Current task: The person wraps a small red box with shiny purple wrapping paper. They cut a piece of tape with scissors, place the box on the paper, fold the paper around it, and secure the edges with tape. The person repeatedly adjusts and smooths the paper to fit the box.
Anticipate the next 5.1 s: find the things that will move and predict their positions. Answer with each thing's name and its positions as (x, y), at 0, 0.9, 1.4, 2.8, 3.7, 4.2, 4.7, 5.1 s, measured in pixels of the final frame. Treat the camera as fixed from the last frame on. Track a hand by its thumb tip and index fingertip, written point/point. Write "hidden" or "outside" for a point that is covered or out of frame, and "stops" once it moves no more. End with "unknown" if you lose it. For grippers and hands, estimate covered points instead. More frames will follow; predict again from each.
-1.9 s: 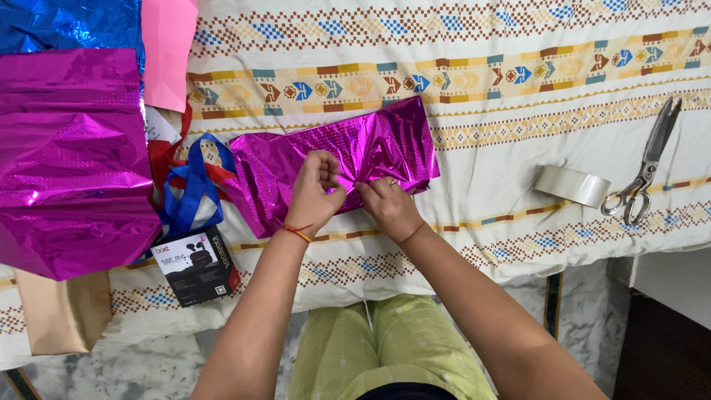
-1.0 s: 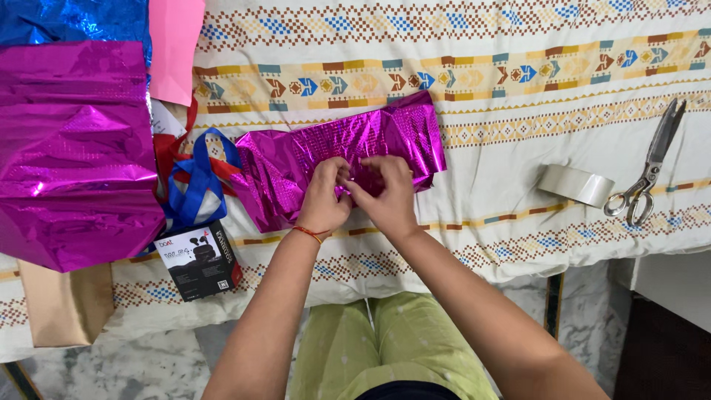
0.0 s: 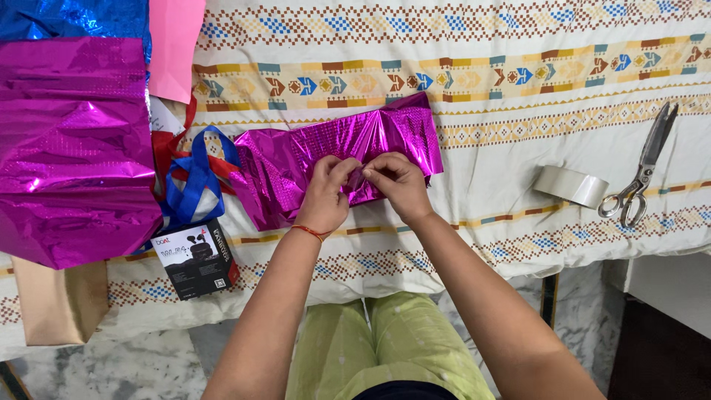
small red box wrapped in shiny purple paper: (337, 162) (337, 159) (337, 158) (335, 157) (361, 155) stops
left hand: (340, 192)/(355, 162) (353, 197)/(348, 165) (352, 197)/(350, 168) (348, 182)/(346, 161) (343, 237)/(352, 210) (354, 397)/(379, 391) outside outside
right hand: (367, 174)/(369, 170) (360, 190)/(365, 183) (361, 187)/(366, 182) (360, 194)/(403, 168) (416, 234)/(431, 202) (466, 353)/(471, 351) outside outside

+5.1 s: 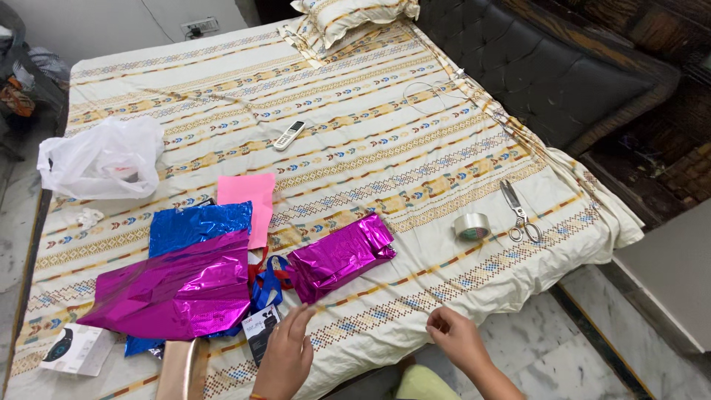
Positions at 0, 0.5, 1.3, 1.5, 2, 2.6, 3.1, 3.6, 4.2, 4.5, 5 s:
small red box wrapped in shiny purple paper: (341, 258) (341, 258) (318, 224) (321, 217) (320, 219) (295, 226) (306, 218) (316, 206) (315, 210) (318, 212) (313, 194)
left hand: (307, 339)/(309, 309) (304, 308)/(300, 282) (316, 342)/(305, 323) (316, 340)/(306, 317) (278, 238)/(256, 221) (288, 211)/(275, 189) (287, 203)/(279, 180) (290, 211)/(289, 188) (293, 194)/(264, 165) (264, 165)/(246, 149) (298, 208)/(289, 186)
right hand: (430, 330)/(432, 326) (389, 290)/(385, 289) (338, 226)/(339, 229) (338, 225)/(343, 218) (358, 227)/(348, 202) (330, 257)/(328, 223) (340, 249)/(338, 215) (342, 232)/(343, 201) (343, 238)/(342, 206) (344, 233)/(346, 203) (343, 228)/(348, 200)

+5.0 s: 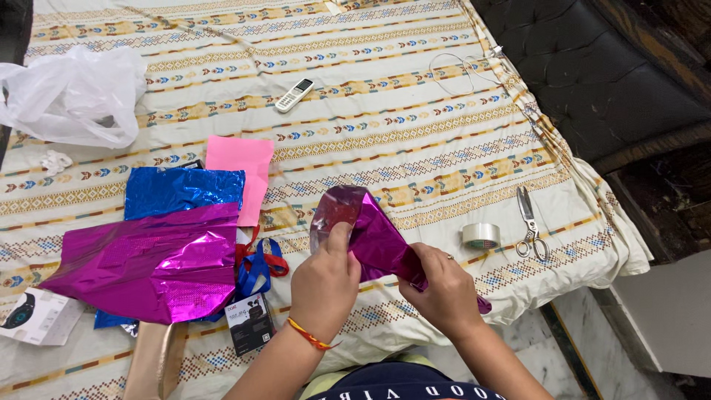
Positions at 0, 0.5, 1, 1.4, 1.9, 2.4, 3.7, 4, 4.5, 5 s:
small red box wrapped in shiny purple paper: (380, 244) (384, 235) (386, 235) (385, 233) (385, 237) (387, 237) (385, 237) (393, 243) (381, 260) (371, 270)
left hand: (353, 252)/(345, 225) (362, 246)/(347, 229) (367, 238)/(355, 219) (375, 245)/(365, 228) (370, 249)/(361, 230) (370, 241)/(361, 220) (315, 238)/(312, 213) (319, 255)/(286, 210) (358, 295)/(359, 256) (352, 307)/(345, 275)
right hand: (403, 277)/(414, 245) (400, 274)/(420, 244) (398, 275)/(418, 248) (400, 274)/(421, 248) (401, 276)/(422, 249) (403, 277)/(423, 249) (411, 276)/(428, 247) (425, 271)/(440, 237) (437, 290)/(445, 238) (419, 288)/(434, 230)

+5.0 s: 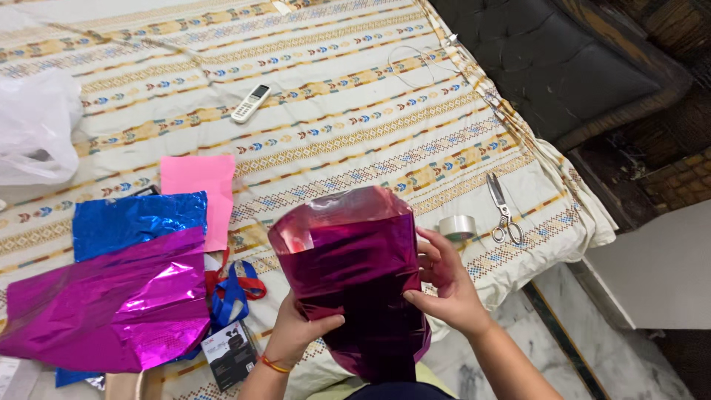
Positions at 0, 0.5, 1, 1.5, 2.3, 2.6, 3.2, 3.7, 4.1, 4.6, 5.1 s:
small red box wrapped in shiny purple paper: (355, 280) (341, 284) (331, 285) (341, 287) (341, 288) (340, 291) (339, 285) stops
left hand: (339, 320)/(328, 285) (344, 328)/(327, 299) (333, 318)/(320, 301) (332, 310)/(321, 291) (326, 318)/(315, 289) (325, 318)/(324, 283) (330, 309)/(327, 283) (329, 292)/(326, 289) (329, 290)/(326, 286) (325, 296)/(324, 287) (318, 292)/(323, 280)
right hand: (409, 298)/(421, 234) (388, 292)/(370, 253) (357, 277)/(346, 261) (363, 287)/(348, 266) (362, 292)/(346, 276) (369, 289)/(346, 277) (361, 289)/(343, 277) (355, 281)/(344, 272) (350, 285)/(343, 273) (353, 284)/(344, 274) (354, 275)/(345, 270)

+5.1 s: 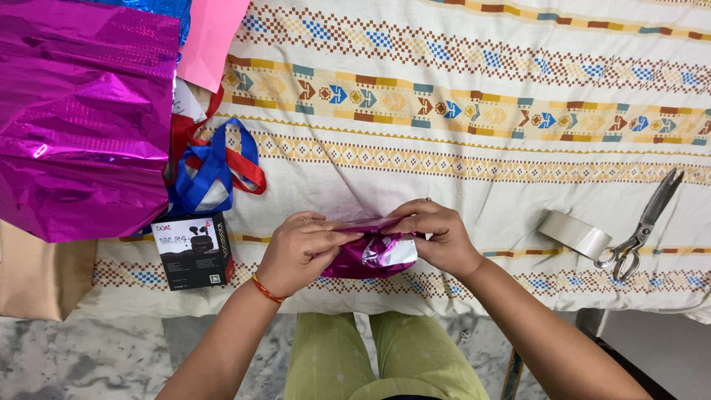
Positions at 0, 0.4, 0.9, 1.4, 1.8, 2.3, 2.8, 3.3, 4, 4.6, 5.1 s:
small red box wrapped in shiny purple paper: (368, 248) (368, 245) (370, 238) (369, 239) (366, 245) (370, 241) (373, 241) (370, 233) stops
left hand: (338, 247)/(353, 237) (343, 235)/(353, 223) (346, 235)/(346, 193) (341, 232)/(349, 206) (336, 227)/(353, 215) (346, 235)/(356, 220) (350, 238)/(363, 218) (351, 216)/(343, 199) (349, 214)/(349, 204) (348, 222)/(355, 216) (352, 224)/(354, 221)
right hand: (399, 240)/(391, 229) (405, 232)/(391, 221) (395, 229)/(375, 199) (397, 228)/(376, 195) (404, 228)/(381, 215) (402, 243)/(382, 222) (405, 234)/(388, 215) (393, 211)/(399, 195) (389, 222)/(387, 211) (389, 214)/(388, 205) (390, 213)/(392, 191)

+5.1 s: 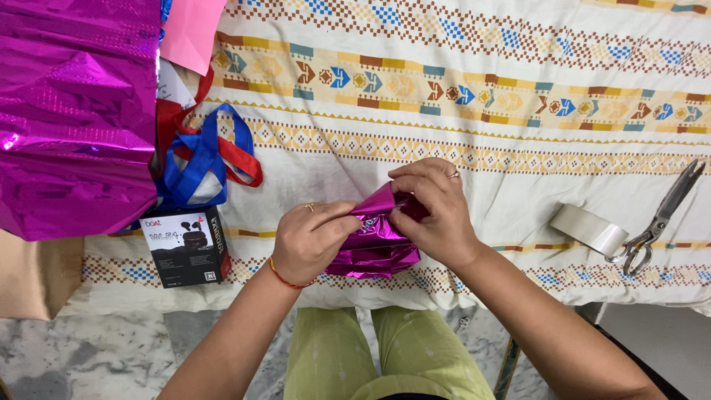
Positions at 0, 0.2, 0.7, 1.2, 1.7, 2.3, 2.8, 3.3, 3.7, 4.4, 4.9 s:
small red box wrapped in shiny purple paper: (372, 233) (373, 234) (369, 242) (371, 245) (373, 247) (368, 247) (369, 238) (373, 235) (373, 233) (350, 195) (404, 193)
left hand: (353, 224)/(356, 221) (351, 222)/(352, 218) (344, 228)/(350, 224) (332, 231)/(348, 230) (333, 229)/(340, 222) (339, 238)/(357, 226) (341, 258)/(360, 243) (368, 251)/(372, 230) (366, 238)/(370, 202) (320, 174)/(319, 150) (357, 198)/(350, 184)
right hand: (394, 212)/(396, 189) (396, 212)/(398, 202) (397, 215)/(396, 209) (401, 221)/(394, 216) (404, 221)/(394, 223) (396, 252)/(378, 226) (399, 252)/(375, 241) (396, 258)/(380, 250) (395, 246)/(381, 238) (423, 234)/(417, 235) (437, 234)/(459, 212)

